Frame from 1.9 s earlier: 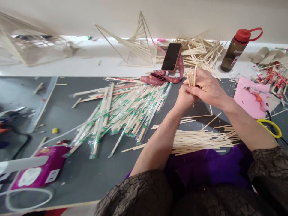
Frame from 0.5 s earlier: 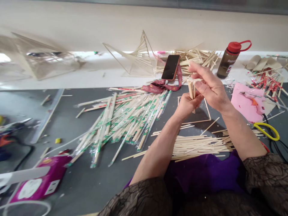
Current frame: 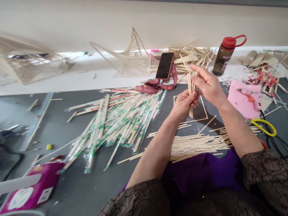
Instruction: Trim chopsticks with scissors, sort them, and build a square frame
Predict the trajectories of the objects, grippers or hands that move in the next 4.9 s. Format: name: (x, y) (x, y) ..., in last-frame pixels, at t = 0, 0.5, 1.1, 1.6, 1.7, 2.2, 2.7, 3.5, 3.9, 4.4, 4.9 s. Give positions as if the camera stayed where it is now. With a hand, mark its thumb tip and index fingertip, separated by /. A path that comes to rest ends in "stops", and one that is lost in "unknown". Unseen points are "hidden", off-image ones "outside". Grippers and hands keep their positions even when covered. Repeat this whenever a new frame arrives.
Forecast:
small bundle of bare wooden chopsticks: (191, 95) (189, 96) (189, 97) (189, 95) (189, 95) (188, 99) (189, 101) stops
left hand: (200, 92)/(196, 97) (198, 89)/(194, 96) (199, 89)/(196, 100) (194, 90)/(194, 102) (195, 90)/(194, 102) (196, 92)/(199, 98) (197, 94)/(200, 98) (197, 93)/(198, 100) (198, 96)/(199, 102) (198, 95)/(202, 99) (198, 93)/(201, 98)
right hand: (191, 79)/(185, 74) (193, 87)/(192, 87) (197, 84)/(196, 80) (196, 86)/(195, 89) (196, 86)/(195, 89) (201, 81)/(201, 84) (215, 78)/(214, 77) (197, 84)/(196, 87) (200, 85)/(199, 88) (203, 82)/(202, 84) (198, 84)/(199, 84)

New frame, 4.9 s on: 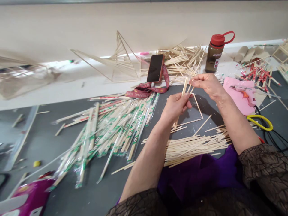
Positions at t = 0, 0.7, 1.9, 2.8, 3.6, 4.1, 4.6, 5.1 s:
small bundle of bare wooden chopsticks: (182, 103) (182, 102) (182, 102) (182, 101) (184, 92) (185, 94) stops
left hand: (190, 93)/(193, 99) (188, 94)/(191, 100) (188, 93)/(192, 97) (187, 89)/(191, 96) (191, 91)/(191, 90) (193, 98)/(193, 102) (195, 99)/(194, 105) (196, 99)/(195, 105)
right hand: (189, 84)/(189, 84) (190, 85)/(188, 88) (187, 88)/(188, 90) (186, 89)/(186, 90) (177, 87)/(176, 86) (177, 87)/(179, 94) (178, 89)/(177, 95) (177, 92)/(177, 98)

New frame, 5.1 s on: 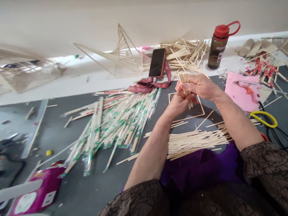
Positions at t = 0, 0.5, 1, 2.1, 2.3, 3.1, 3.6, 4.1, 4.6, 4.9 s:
small bundle of bare wooden chopsticks: (186, 91) (187, 89) (187, 88) (154, 76) (152, 75) (152, 81) (160, 66) (154, 73) (154, 73) (162, 65)
left hand: (198, 94)/(196, 100) (194, 96)/(196, 97) (194, 94)/(196, 96) (160, 68)/(164, 71) (159, 68)/(162, 70) (137, 58)/(148, 57) (170, 73)/(178, 71) (157, 75)/(160, 71) (167, 86)/(163, 72) (168, 79)/(168, 68)
right hand: (179, 86)/(179, 92) (179, 85)/(181, 93) (179, 84)/(180, 90) (177, 82)/(179, 89) (172, 92)/(175, 97) (168, 104)/(176, 109) (169, 91)/(176, 99) (166, 98)/(175, 104) (168, 96)/(177, 103) (172, 91)/(177, 99)

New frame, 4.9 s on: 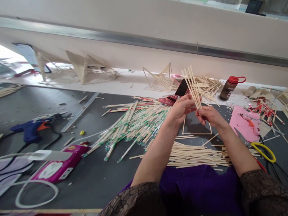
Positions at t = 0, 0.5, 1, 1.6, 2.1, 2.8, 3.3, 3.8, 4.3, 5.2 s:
small bundle of bare wooden chopsticks: (195, 93) (197, 90) (187, 96) (185, 101) (170, 94) (171, 98) (175, 96) (173, 95) (180, 94) (147, 146)
left hand: (196, 102)/(198, 95) (189, 94)/(190, 100) (192, 93)/(192, 92) (186, 90)/(190, 95) (163, 80)/(174, 90) (163, 79)/(172, 92) (171, 82)/(181, 97) (171, 82)/(180, 97) (187, 88)/(193, 104) (156, 141)/(162, 149)
right hand: (196, 109)/(196, 116) (199, 108)/(199, 114) (193, 112)/(196, 118) (191, 116)/(193, 120) (194, 120)/(197, 124) (190, 117)/(190, 120) (190, 123)/(186, 122) (186, 121)/(189, 123) (189, 125)/(190, 125) (176, 160)/(177, 153)

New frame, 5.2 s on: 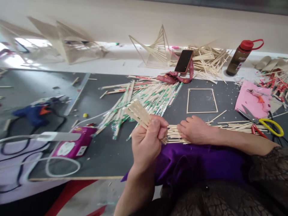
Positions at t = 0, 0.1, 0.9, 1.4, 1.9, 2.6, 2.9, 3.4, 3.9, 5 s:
small bundle of bare wooden chopsticks: (147, 122) (152, 116) (211, 80) (201, 89) (206, 91) (211, 92) (230, 84) (237, 98) (231, 105) (228, 104)
left hand: (158, 117)/(166, 126) (160, 113)/(168, 122) (205, 78)/(200, 96) (213, 87)/(206, 100) (207, 95)/(208, 97) (218, 91)/(216, 99) (213, 109)/(213, 116) (212, 120)/(212, 127) (202, 117)/(203, 123) (191, 102)/(188, 112)
right hand: (181, 136)/(182, 130) (183, 138)/(183, 133) (207, 119)/(208, 120) (199, 83)/(200, 88) (204, 84)/(207, 90) (207, 83)/(210, 86) (237, 68)/(237, 70) (235, 87)/(240, 87) (226, 93)/(228, 95) (202, 121)/(203, 122)

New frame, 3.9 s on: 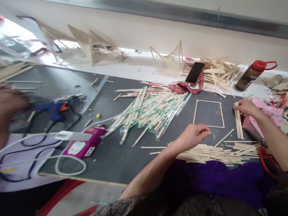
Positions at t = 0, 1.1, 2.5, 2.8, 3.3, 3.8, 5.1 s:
single bare wooden chopstick: hidden hidden (150, 147) (164, 140) (169, 141) (164, 141) (164, 141)
single bare wooden chopstick: (158, 148) (158, 148) (158, 148) (158, 148) (158, 148) (136, 153) (154, 68)
left hand: (209, 134)/(210, 139) (201, 118)/(196, 126) (129, 158)/(132, 155) (144, 153)/(147, 153) (150, 157)/(153, 153) (130, 159)/(132, 160) (160, 71)/(156, 70)
right hand: (234, 108)/(236, 110) (209, 136)/(209, 137) (195, 145)/(198, 146) (195, 146)/(198, 146) (195, 146)/(197, 145) (194, 146)/(196, 146) (192, 150)/(192, 152)

